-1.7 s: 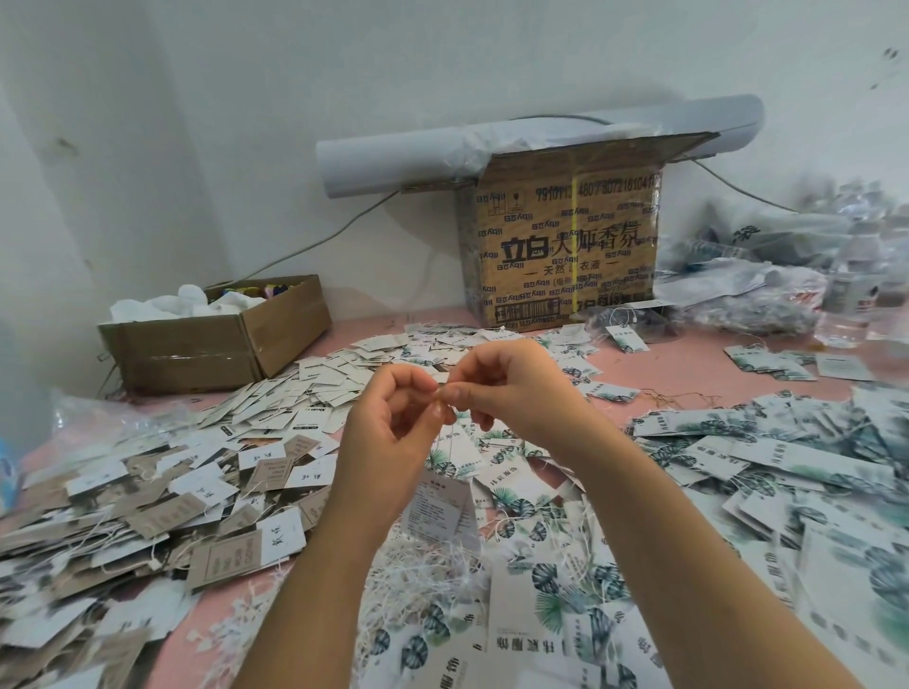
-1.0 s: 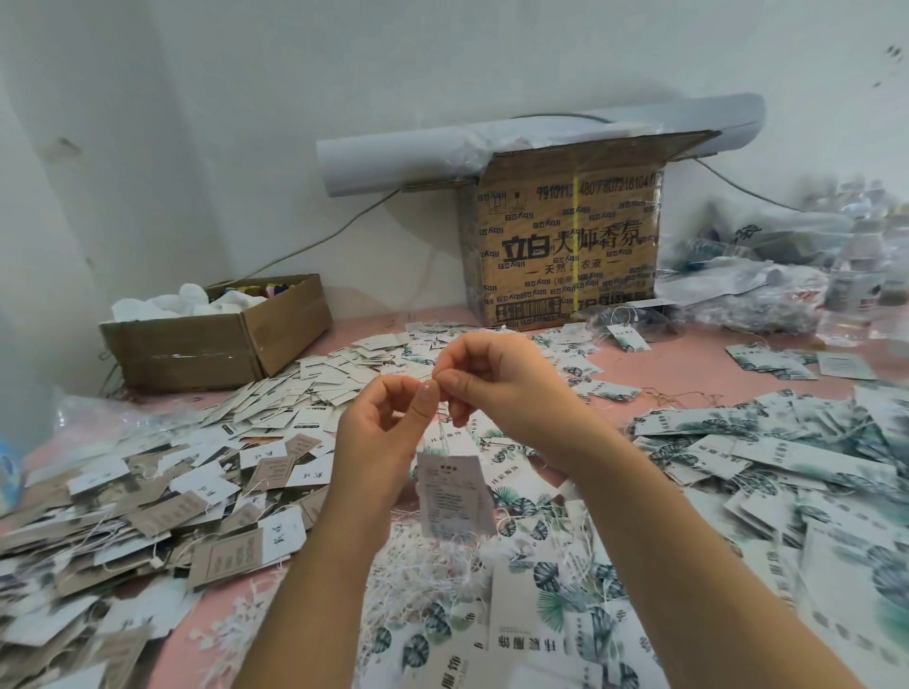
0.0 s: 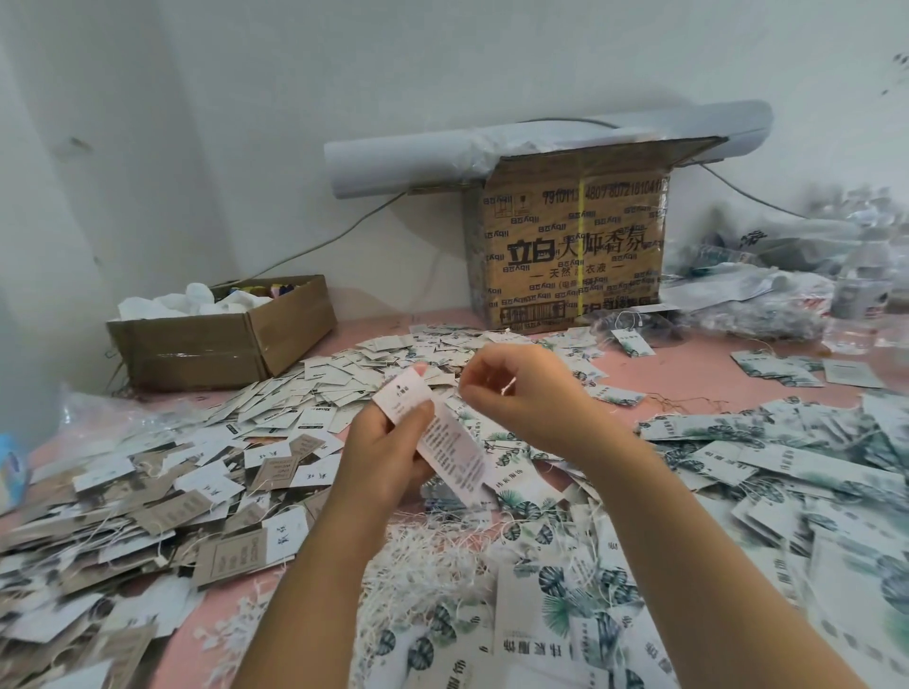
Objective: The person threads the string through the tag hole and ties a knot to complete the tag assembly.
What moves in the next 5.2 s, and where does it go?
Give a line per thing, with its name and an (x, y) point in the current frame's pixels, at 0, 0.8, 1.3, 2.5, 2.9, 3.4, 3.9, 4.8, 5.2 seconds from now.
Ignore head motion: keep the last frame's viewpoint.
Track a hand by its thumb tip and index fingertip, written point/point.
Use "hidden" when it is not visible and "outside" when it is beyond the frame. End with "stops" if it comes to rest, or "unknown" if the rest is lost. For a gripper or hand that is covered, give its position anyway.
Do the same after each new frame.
leaf-print tag with string: (432, 436) (399, 421) (488, 551) (492, 621) stops
white tag string: hidden hidden hidden (436, 460) (446, 432) (484, 414) hidden hidden hidden
left hand: (430, 396)/(440, 382) (414, 373)/(387, 379) (408, 552)/(430, 516) (430, 447)/(437, 464) (418, 415)/(419, 436) (404, 413)/(405, 434) (397, 397)/(404, 418) (387, 450)/(388, 460) (375, 460)/(397, 479)
right hand: (458, 388)/(457, 395) (422, 442)/(402, 431) (472, 505)/(490, 519) (423, 470)/(443, 487) (461, 432)/(483, 452) (463, 382)/(466, 407) (474, 526)/(483, 526) (521, 463)/(536, 471) (510, 509)/(538, 472)

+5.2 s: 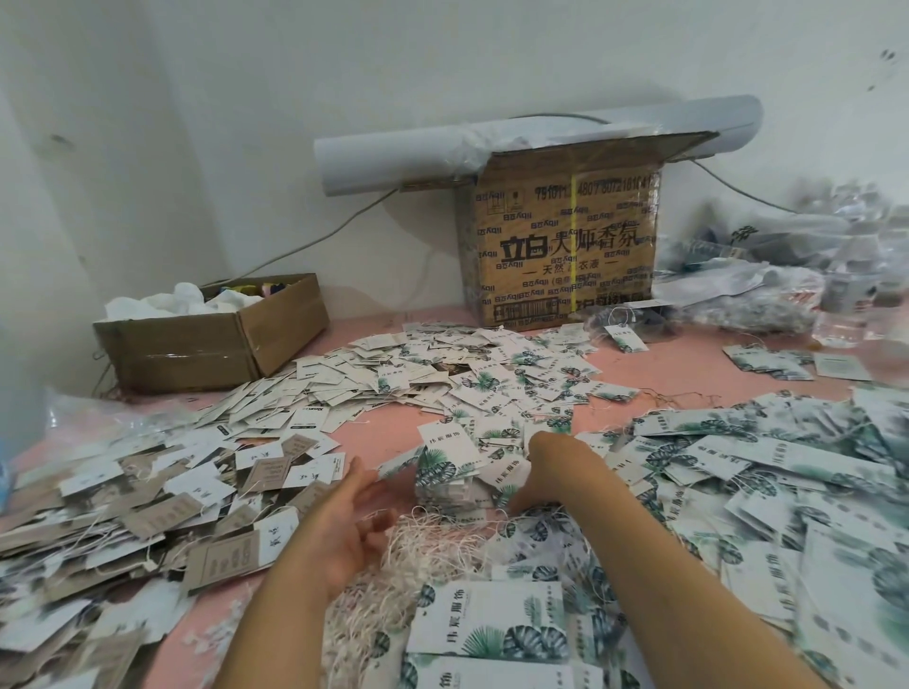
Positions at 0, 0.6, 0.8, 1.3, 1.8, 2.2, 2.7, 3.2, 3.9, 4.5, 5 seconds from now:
white leaf-print card tag: (399, 463) (396, 463) (417, 467) (433, 448) (435, 442) (445, 441) (447, 446) (444, 447) (441, 450) (445, 457) (448, 446)
translucent leaf-print tag: (508, 477) (514, 459) (482, 417) (440, 438) (436, 439) (445, 439) (448, 444) (446, 445) (444, 448) (448, 454) (454, 444)
white tag string: hidden hidden hidden hidden (487, 335) (454, 369) (444, 379) (443, 371) (428, 372) (447, 385) (442, 392)
left hand: (368, 459)/(390, 478) (385, 472)/(371, 464) (403, 463)/(387, 449) (427, 428)/(419, 407) (419, 406)/(429, 409) (420, 405)/(435, 396) (429, 402)/(441, 398) (430, 404)/(443, 402) (430, 405)/(441, 398) (445, 408)/(454, 395) (431, 399)/(447, 400)
right hand: (505, 506)/(532, 469) (512, 446)/(536, 452) (484, 401)/(503, 427) (448, 416)/(469, 436) (476, 344)/(479, 338) (448, 372)/(457, 373) (456, 382)/(449, 379) (448, 361)/(455, 377) (454, 385)/(443, 369) (454, 391)/(458, 381) (445, 398)/(459, 385)

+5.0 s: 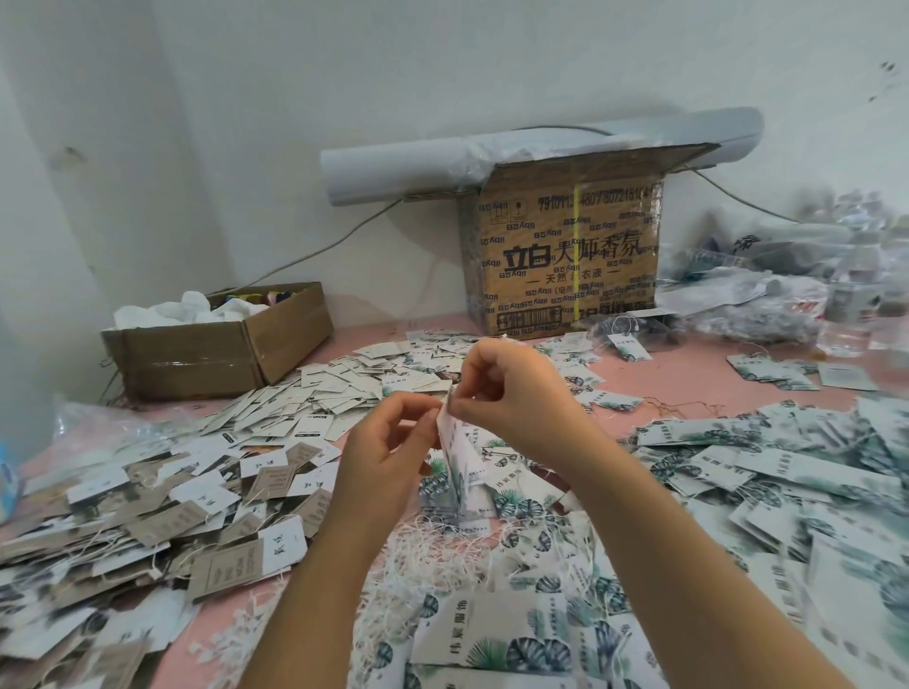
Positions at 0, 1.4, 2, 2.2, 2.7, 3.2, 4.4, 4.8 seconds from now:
white leaf-print card tag: (453, 457) (446, 480) (474, 499) (472, 504) (469, 513) (473, 516) (481, 515) (481, 516)
translucent leaf-print tag: (459, 455) (446, 477) (477, 499) (475, 504) (472, 512) (476, 516) (484, 515) (484, 516)
white tag string: (446, 402) (409, 426) (444, 420) stops
left hand: (435, 409)/(451, 410) (336, 389)/(339, 385) (432, 418)/(430, 398) (439, 427)/(441, 411) (445, 428)/(450, 423) (452, 432)/(455, 426) (452, 430)/(456, 424) (450, 423)/(454, 423)
right hand: (449, 407)/(463, 395) (497, 399)/(491, 399) (448, 431)/(441, 422) (453, 421)/(441, 414) (452, 408)/(451, 399) (441, 415)/(437, 413) (443, 419)/(452, 416) (444, 414)/(441, 415)

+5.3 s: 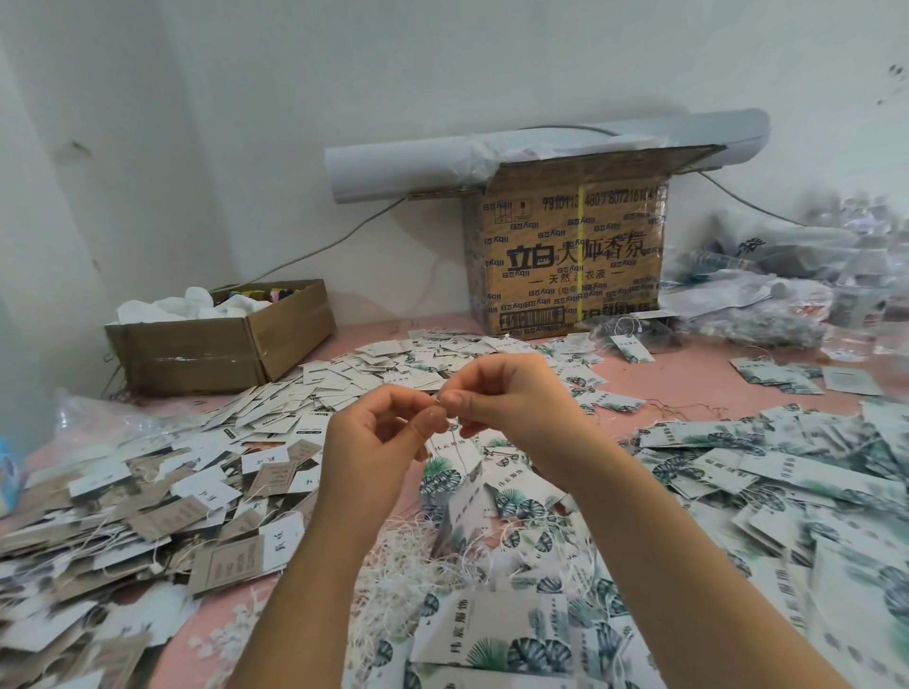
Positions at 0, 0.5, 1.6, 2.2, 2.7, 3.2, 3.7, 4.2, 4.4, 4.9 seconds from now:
white leaf-print card tag: (466, 514) (451, 524) (458, 446) (566, 575) (547, 639) stops
translucent leaf-print tag: (469, 514) (451, 524) (460, 444) (566, 575) (547, 639) stops
left hand: (448, 412)/(443, 405) (443, 405)/(441, 415) (426, 411)/(412, 397) (423, 490)/(411, 493) (429, 487)/(427, 495) (446, 417)/(446, 432) (421, 401)/(451, 418) (436, 481)/(440, 457) stops
right hand: (431, 403)/(437, 401) (425, 398)/(430, 404) (464, 396)/(454, 406) (533, 521)/(510, 524) (503, 457)/(496, 470) (444, 442)/(438, 436) (447, 412)/(443, 424) (451, 465)/(490, 482) (453, 471)/(490, 485) (433, 471)/(490, 486)

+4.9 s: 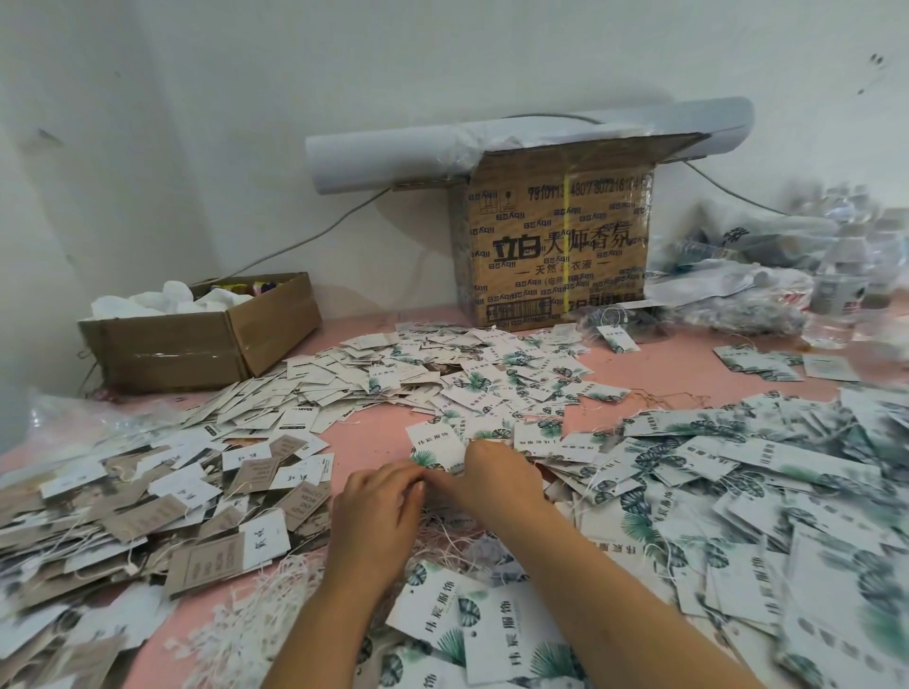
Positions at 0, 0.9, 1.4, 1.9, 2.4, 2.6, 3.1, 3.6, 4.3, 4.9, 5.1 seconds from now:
white leaf-print card tag: (436, 446) (431, 436) (404, 437) (397, 433) (404, 433) (422, 416) (447, 413) (416, 423) (385, 442) stops
white leaf-print card tag: hidden hidden hidden hidden (356, 436) (367, 443) (400, 454) (420, 454) (448, 453) stops
left hand: (420, 475)/(429, 454) (424, 478)/(423, 444) (399, 452)/(402, 461) (408, 454)/(408, 474) (393, 448)/(399, 467) (365, 451)/(374, 468) (386, 453)/(400, 479) (407, 449)/(369, 426) (383, 450)/(391, 474) stops
right hand: (416, 464)/(474, 478) (443, 442)/(460, 434) (435, 443)/(439, 462) (398, 477)/(442, 465) (405, 477)/(448, 471) (421, 459)/(452, 459) (473, 415)/(481, 438) (439, 433)/(446, 452) (450, 428)/(448, 437) (498, 501)/(520, 465) (501, 494)/(527, 468)

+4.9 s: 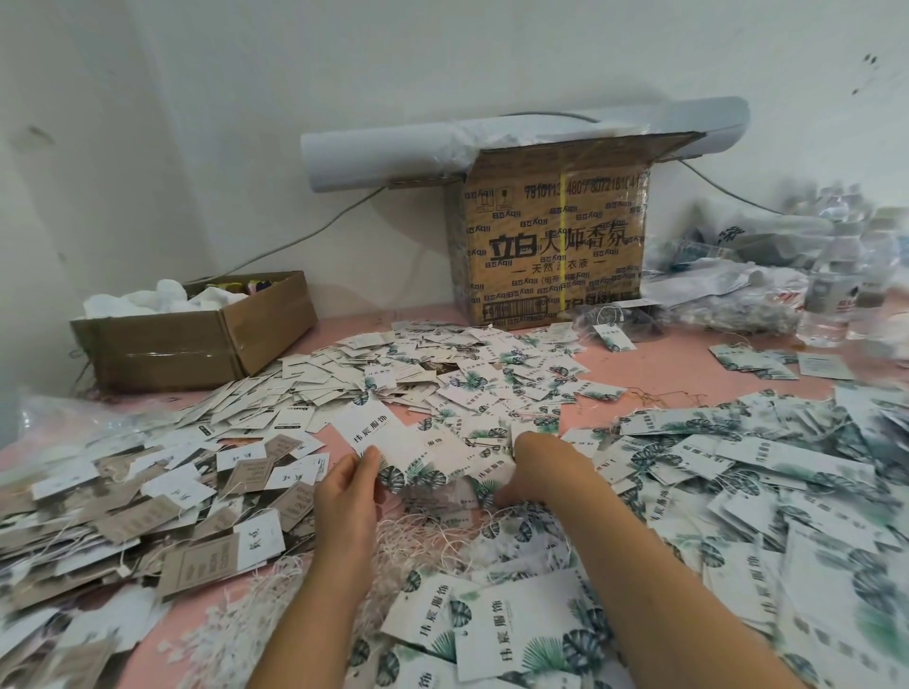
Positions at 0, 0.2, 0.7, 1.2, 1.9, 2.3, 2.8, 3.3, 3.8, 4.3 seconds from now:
white leaf-print card tag: (381, 439) (380, 438) (409, 445) (418, 431) (433, 419) (429, 412) (422, 415) (435, 425) (447, 420) (442, 437)
translucent leaf-print tag: (491, 475) (492, 472) (465, 403) (436, 421) (436, 416) (432, 409) (425, 412) (438, 422) (450, 417) (445, 435)
white tag string: hidden hidden hidden hidden (457, 343) (454, 335) (434, 344) (433, 343) (435, 346) (419, 367)
left hand: (374, 447)/(383, 468) (378, 448)/(386, 473) (405, 451)/(407, 474) (439, 428)/(440, 443) (425, 388)/(435, 386) (416, 375)/(428, 354) (418, 363)/(434, 345) (434, 372)/(455, 358) (403, 363)/(444, 349) (422, 372)/(426, 380)
right hand: (494, 500)/(516, 464) (497, 493)/(523, 467) (471, 402)/(488, 421) (440, 408)/(463, 428) (455, 357)/(457, 340) (459, 334)/(459, 341) (437, 341)/(438, 351) (436, 344)/(439, 357) (436, 344)/(441, 355) (423, 365)/(419, 380)

